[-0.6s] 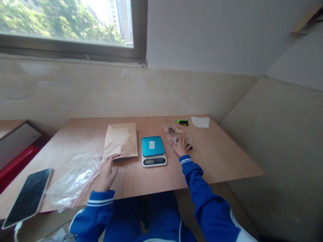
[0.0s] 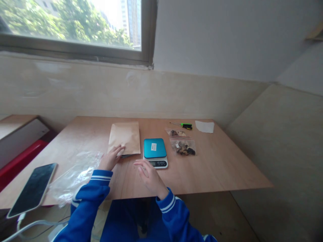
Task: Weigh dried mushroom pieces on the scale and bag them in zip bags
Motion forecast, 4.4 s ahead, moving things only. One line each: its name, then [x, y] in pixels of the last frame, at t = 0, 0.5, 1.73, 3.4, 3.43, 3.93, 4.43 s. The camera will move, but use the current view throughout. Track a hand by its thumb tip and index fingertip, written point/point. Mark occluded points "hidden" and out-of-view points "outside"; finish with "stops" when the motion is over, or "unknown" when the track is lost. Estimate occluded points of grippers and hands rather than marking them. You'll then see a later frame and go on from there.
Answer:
brown kraft paper pouch: [125, 138] [125, 141] [127, 144] [126, 148] stops
small brown dried mushroom piece: hidden hidden [156, 151] [150, 146] stops
left hand: [119, 155]/[125, 147] [119, 147]/[122, 141] [122, 150]/[123, 146] [122, 160]/[124, 156] [123, 160]/[125, 156] [122, 158]/[124, 154] [120, 157]/[121, 153]
right hand: [139, 167]/[133, 164] [128, 159]/[123, 156] [154, 153]/[153, 146] unknown

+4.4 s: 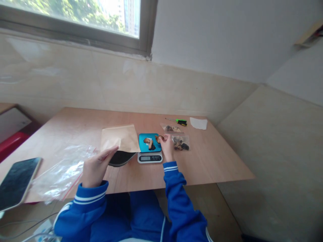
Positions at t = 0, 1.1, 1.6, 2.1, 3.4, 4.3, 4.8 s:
dark dried mushroom cap: hidden hidden hidden hidden [125, 182] [123, 184] [145, 152]

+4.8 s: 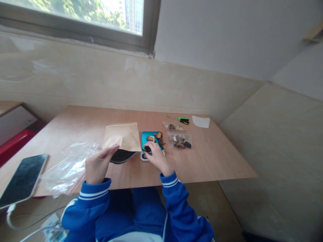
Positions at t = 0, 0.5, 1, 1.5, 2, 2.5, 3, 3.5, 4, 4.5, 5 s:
clear zip bag with red seal: hidden hidden hidden [80, 163] [91, 147] [140, 154] [143, 156] [138, 161] [139, 165] [128, 172] [131, 168]
left hand: [115, 150]/[116, 146] [115, 150]/[116, 147] [111, 154]/[117, 149] [91, 162]/[89, 162] [105, 147]/[103, 143] [128, 150]/[128, 146] [136, 162]/[145, 150] [134, 163]/[135, 164] [133, 158]/[136, 151] [124, 157]/[127, 150] [127, 155]/[129, 149]
right hand: [146, 153]/[142, 148] [145, 155]/[141, 153] [163, 154]/[158, 153] [166, 154]/[161, 153] [146, 156]/[141, 154] [148, 152]/[149, 155] [151, 151]/[151, 154] [156, 146]/[155, 142] [154, 147]/[156, 140] [156, 146]/[155, 142] [157, 145]/[157, 141]

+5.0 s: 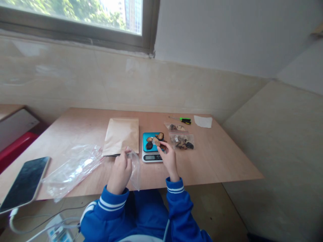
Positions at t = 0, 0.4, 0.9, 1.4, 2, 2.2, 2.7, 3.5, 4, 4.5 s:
clear zip bag with red seal: [133, 170] [138, 174] [138, 174] [136, 173] [137, 171] [136, 171] [136, 170] [136, 169] [133, 166] [136, 158]
pale-stemmed dried mushroom piece: [156, 142] [144, 152] [139, 164] [134, 172] [135, 173] [134, 173] hidden hidden hidden hidden
round brown dried mushroom piece: [160, 136] [160, 136] [160, 136] [160, 136] [160, 136] [160, 136] [160, 136] [158, 135] [134, 164] hidden
slender dried mushroom piece: [163, 147] [142, 161] [147, 168] hidden hidden hidden hidden hidden hidden hidden
dark dried mushroom cap: [149, 145] [149, 145] [149, 145] [149, 145] [153, 148] [154, 147] [139, 167] [135, 167] hidden hidden
left hand: [129, 158]/[131, 151] [130, 158]/[135, 150] [129, 158]/[134, 150] [128, 157]/[133, 150] [127, 157]/[133, 149] [126, 156]/[132, 149] [126, 156]/[131, 149] [125, 156]/[130, 148] [121, 155]/[124, 146] [125, 151]/[123, 142]
right hand: [158, 147]/[158, 142] [147, 160]/[144, 154] [142, 171]/[140, 164] [148, 147]/[146, 140] [151, 147]/[147, 143] [149, 145]/[147, 142] [137, 159]/[137, 152] [156, 140]/[159, 132] [149, 155]/[147, 144] [146, 158]/[144, 153]

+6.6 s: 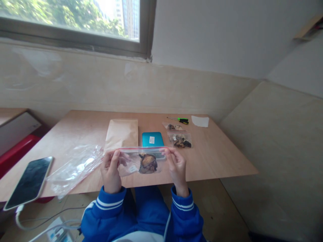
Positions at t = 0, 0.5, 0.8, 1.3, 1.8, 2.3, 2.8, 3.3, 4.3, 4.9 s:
clear zip bag with red seal: [142, 162] [144, 169] [143, 169] [142, 168] [143, 168] [144, 171] [145, 172] [145, 170] [142, 167] [143, 168]
left hand: [118, 151]/[121, 154] [138, 159]/[139, 160] [138, 159]/[138, 158] [139, 159]/[139, 159] [141, 160]/[142, 158] [143, 162]/[144, 163] [145, 162]/[144, 163] [142, 163]/[143, 163] [142, 160]/[142, 162] [138, 160]/[140, 156]
right hand: [167, 150]/[162, 150] [145, 160]/[147, 160] [145, 160]/[146, 161] [146, 158]/[145, 160] [148, 157]/[147, 162] [146, 158]/[146, 161] [147, 159]/[148, 159] [147, 159]/[147, 167] [145, 158]/[146, 162] [146, 160]/[147, 160]

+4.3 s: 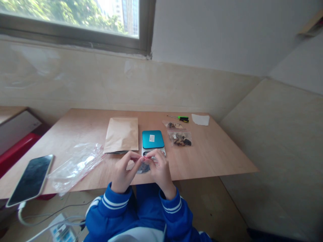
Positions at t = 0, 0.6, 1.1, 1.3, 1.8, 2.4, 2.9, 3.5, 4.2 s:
clear zip bag with red seal: [142, 165] [143, 165] [142, 165] [142, 163] [140, 166] [142, 166] [139, 164] [137, 164] [136, 165]
left hand: [142, 158]/[142, 160] [138, 158]/[140, 154] [140, 159]/[142, 157] [142, 159]/[144, 157] [140, 159]/[141, 158] [142, 160]/[142, 161] [137, 157]/[137, 159] [135, 153]/[136, 154] [134, 156]/[134, 156]
right hand: [145, 156]/[145, 160] [146, 158]/[147, 159] [148, 154]/[146, 158] [151, 154]/[148, 159] [146, 158]/[144, 159] [149, 156]/[145, 162] [142, 157]/[139, 160] [138, 157]/[136, 156] [136, 160]/[134, 154]

